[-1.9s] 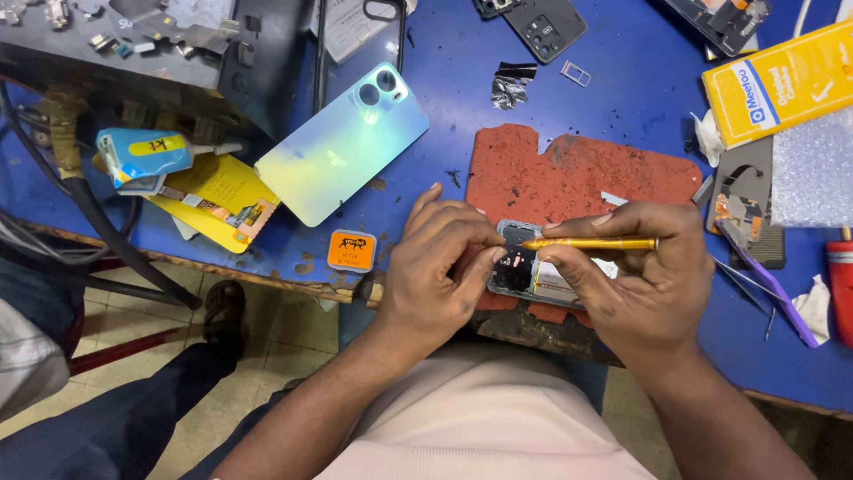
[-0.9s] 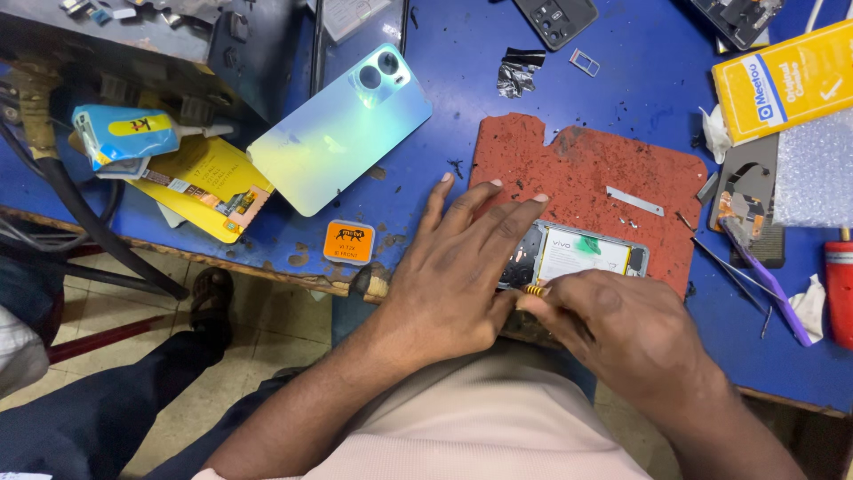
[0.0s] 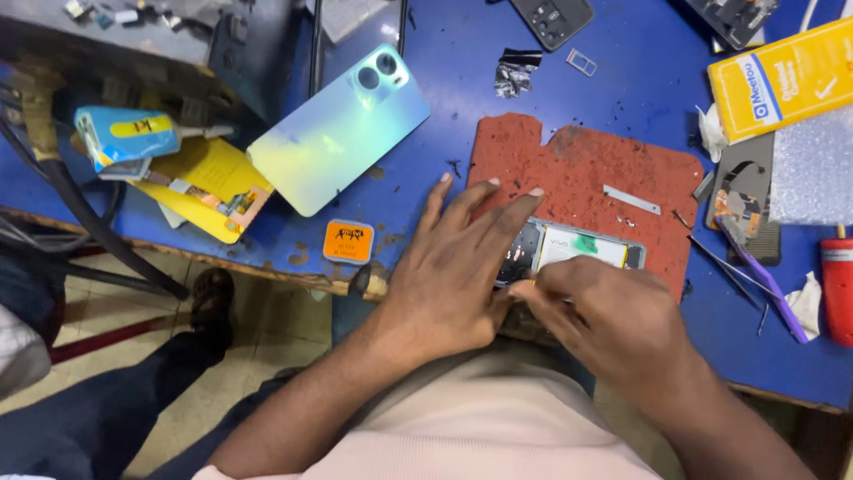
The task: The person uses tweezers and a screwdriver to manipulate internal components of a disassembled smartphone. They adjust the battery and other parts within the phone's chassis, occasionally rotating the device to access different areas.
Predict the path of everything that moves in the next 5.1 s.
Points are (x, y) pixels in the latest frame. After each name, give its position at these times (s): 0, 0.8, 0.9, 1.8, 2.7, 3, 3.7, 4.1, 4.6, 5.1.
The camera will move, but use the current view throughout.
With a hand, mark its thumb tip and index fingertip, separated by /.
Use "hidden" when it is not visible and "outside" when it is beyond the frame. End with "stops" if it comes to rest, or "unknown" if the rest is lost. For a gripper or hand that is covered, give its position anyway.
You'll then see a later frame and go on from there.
gold precision screwdriver: (536, 288) (526, 286) (525, 286) (684, 132) (581, 253) (590, 260) (553, 297) (531, 301) hidden hidden
left hand: (511, 294)/(530, 196) (502, 296)/(528, 190) (509, 294)/(530, 188) (493, 238)/(492, 216) (502, 251)/(495, 240) (520, 306)/(526, 221) (509, 289)/(521, 199) (502, 290)/(516, 192) stops
right hand: (525, 306)/(536, 287) (522, 317)/(516, 296) (528, 307)/(526, 280) (646, 145)/(727, 101) (551, 260)/(616, 236) (555, 270)/(608, 238) (522, 300)/(552, 293) (512, 306)/(534, 288) (511, 308)/(523, 297) (511, 300)/(516, 285)

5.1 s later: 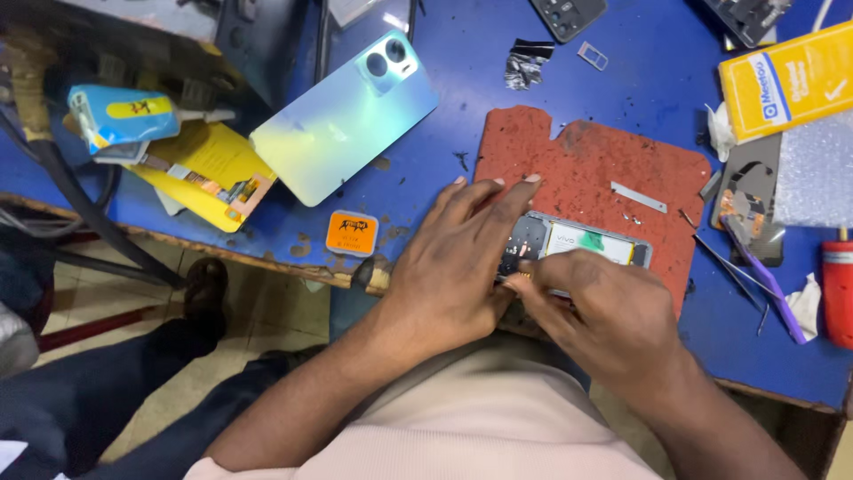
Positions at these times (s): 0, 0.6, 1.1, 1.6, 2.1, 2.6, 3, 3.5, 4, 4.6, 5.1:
gold precision screwdriver: hidden (744, 126) (737, 115) (739, 197) (721, 235) (712, 246) (710, 245) (706, 242) (710, 234) (697, 237) (702, 242)
left hand: (510, 286)/(527, 182) (527, 272)/(536, 180) (607, 124)/(618, 106) (632, 209)/(632, 192) (621, 251)/(634, 210) (585, 287)/(616, 217) (586, 286)/(614, 217) (586, 288)/(612, 218) stops
right hand: (519, 293)/(524, 278) (704, 142)/(772, 112) (704, 120)/(777, 87) (705, 201)/(793, 182) (684, 242)/(767, 221) (681, 249)/(742, 237) (672, 248)/(737, 234) (671, 253)/(723, 229) (669, 242)/(711, 231) (663, 246)/(694, 232) (662, 242)/(697, 225)

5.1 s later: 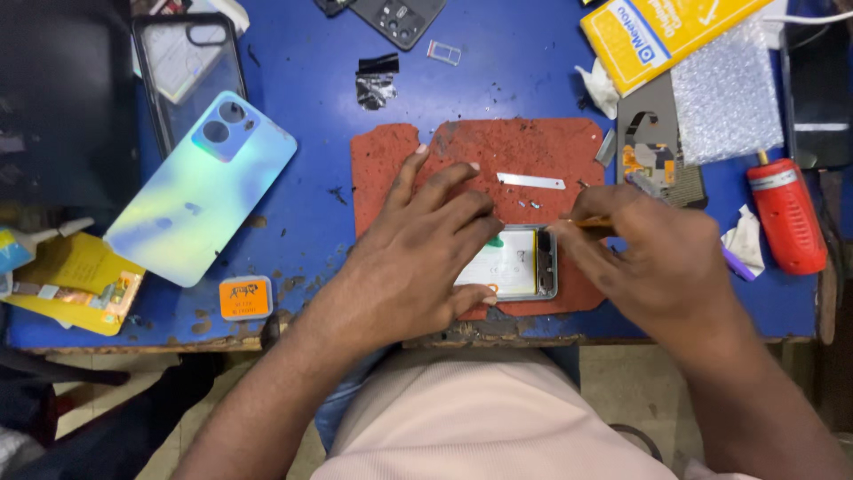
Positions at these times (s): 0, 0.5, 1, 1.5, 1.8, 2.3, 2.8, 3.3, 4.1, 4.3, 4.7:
gold precision screwdriver: (593, 223) (566, 48) (603, 128) (586, 192) (581, 193) (638, 220) (629, 254) (620, 253) (581, 255) (585, 261) (601, 251)
left hand: (488, 300)/(495, 224) (438, 205)/(458, 182) (464, 206)/(452, 171) (478, 220)/(474, 207) (479, 221)/(475, 210) (475, 216)/(469, 208) (463, 213)/(476, 201) (461, 210)/(476, 201) (463, 228)/(476, 219) (469, 228)/(473, 220) (453, 245)/(465, 236)
right hand: (556, 231)/(582, 206) (549, 59)/(582, 22) (571, 140)/(642, 109) (552, 201)/(626, 167) (546, 199)/(619, 169) (599, 226)/(676, 203) (604, 262)/(654, 240) (598, 258)/(646, 238) (574, 268)/(598, 256) (573, 264)/(604, 250) (576, 257)/(602, 237)

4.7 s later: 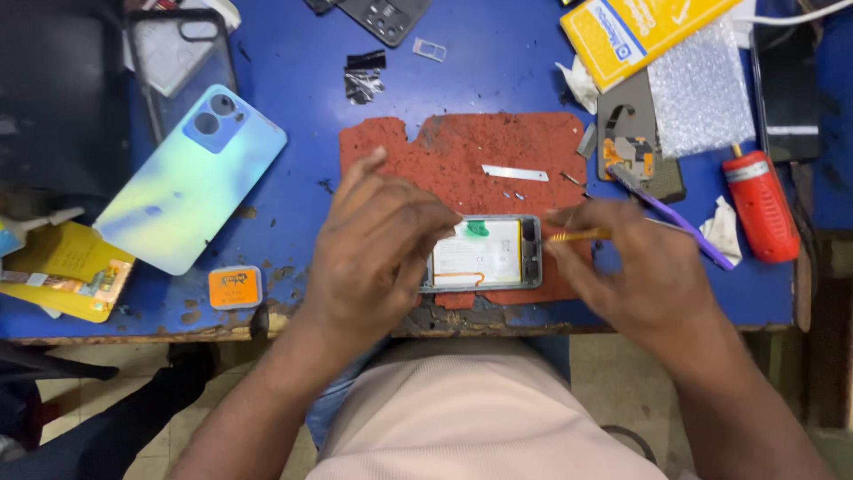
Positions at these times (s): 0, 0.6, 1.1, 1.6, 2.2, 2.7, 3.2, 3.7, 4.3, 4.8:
gold precision screwdriver: (581, 236) (570, 241) (589, 280) (579, 288) (591, 266) (585, 264) (573, 254) (587, 261) (561, 265) (598, 227)
left hand: (438, 230)/(448, 219) (463, 293)/(475, 278) (496, 282)/(492, 275) (499, 283)/(492, 277) (495, 305)/(483, 227) (488, 294)/(481, 231) stops
right hand: (558, 243)/(581, 222) (544, 255)/(561, 228) (560, 295)/(621, 269) (548, 290)/(611, 274) (566, 268)/(605, 249) (561, 268)/(592, 252) (554, 267)/(580, 251) (561, 268)/(585, 254) (550, 273)/(570, 260) (565, 237)/(588, 207)

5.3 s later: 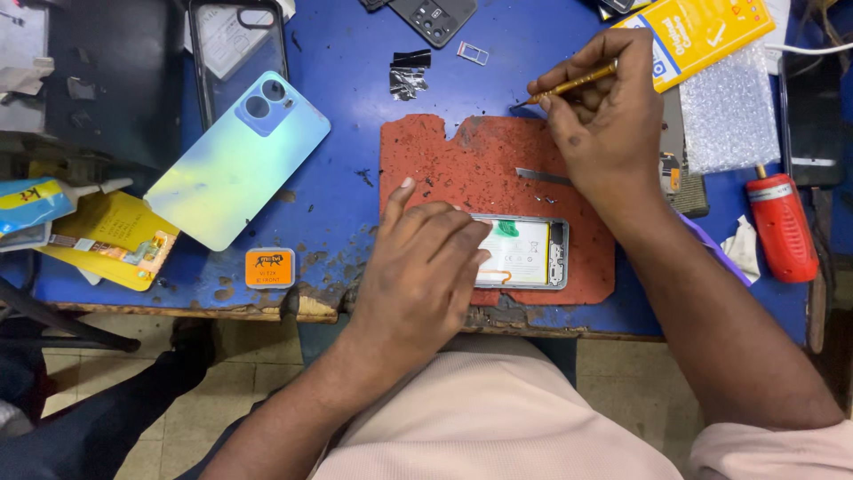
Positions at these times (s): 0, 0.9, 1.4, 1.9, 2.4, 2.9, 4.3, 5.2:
gold precision screwdriver: (570, 84) (629, 246) (639, 270) (631, 277) (641, 293) (616, 301) (616, 291) (580, 79)
left hand: (480, 256)/(484, 228) (521, 266)/(518, 255) (518, 268)/(519, 254) (519, 268)/(523, 261) (541, 313)/(548, 247) (510, 291)/(516, 229) (517, 293)/(525, 224) (450, 255)/(476, 231)
right hand: (551, 92)/(584, 68) (600, 258)/(670, 237) (609, 279)/(690, 262) (601, 286)/(686, 270) (606, 298)/(664, 281) (586, 301)/(615, 301) (574, 294)/(610, 276) (564, 87)/(600, 55)

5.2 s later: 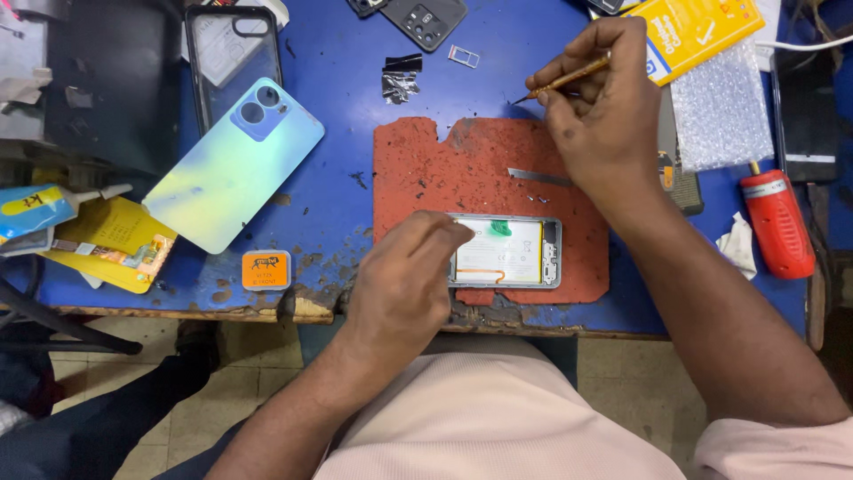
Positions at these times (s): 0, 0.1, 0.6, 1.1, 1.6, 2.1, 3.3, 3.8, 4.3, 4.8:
gold precision screwdriver: (565, 79) (569, 71) (624, 205) (622, 262) (627, 287) (614, 296) (586, 293) (583, 287) (582, 282) (649, 228)
left hand: (441, 253)/(465, 229) (430, 256)/(458, 236) (503, 259)/(498, 224) (522, 274)/(520, 264) (542, 296)/(541, 269) (511, 291)/(521, 218) (513, 292)/(514, 239) (514, 293)/(512, 240) stops
right hand: (550, 87)/(582, 55) (552, 78)/(584, 47) (597, 210)/(659, 180) (595, 272)/(668, 251) (597, 292)/(658, 270) (586, 296)/(630, 280) (575, 305)/(600, 289) (575, 294)/(599, 290) (578, 303)/(598, 287) (614, 238)/(662, 202)

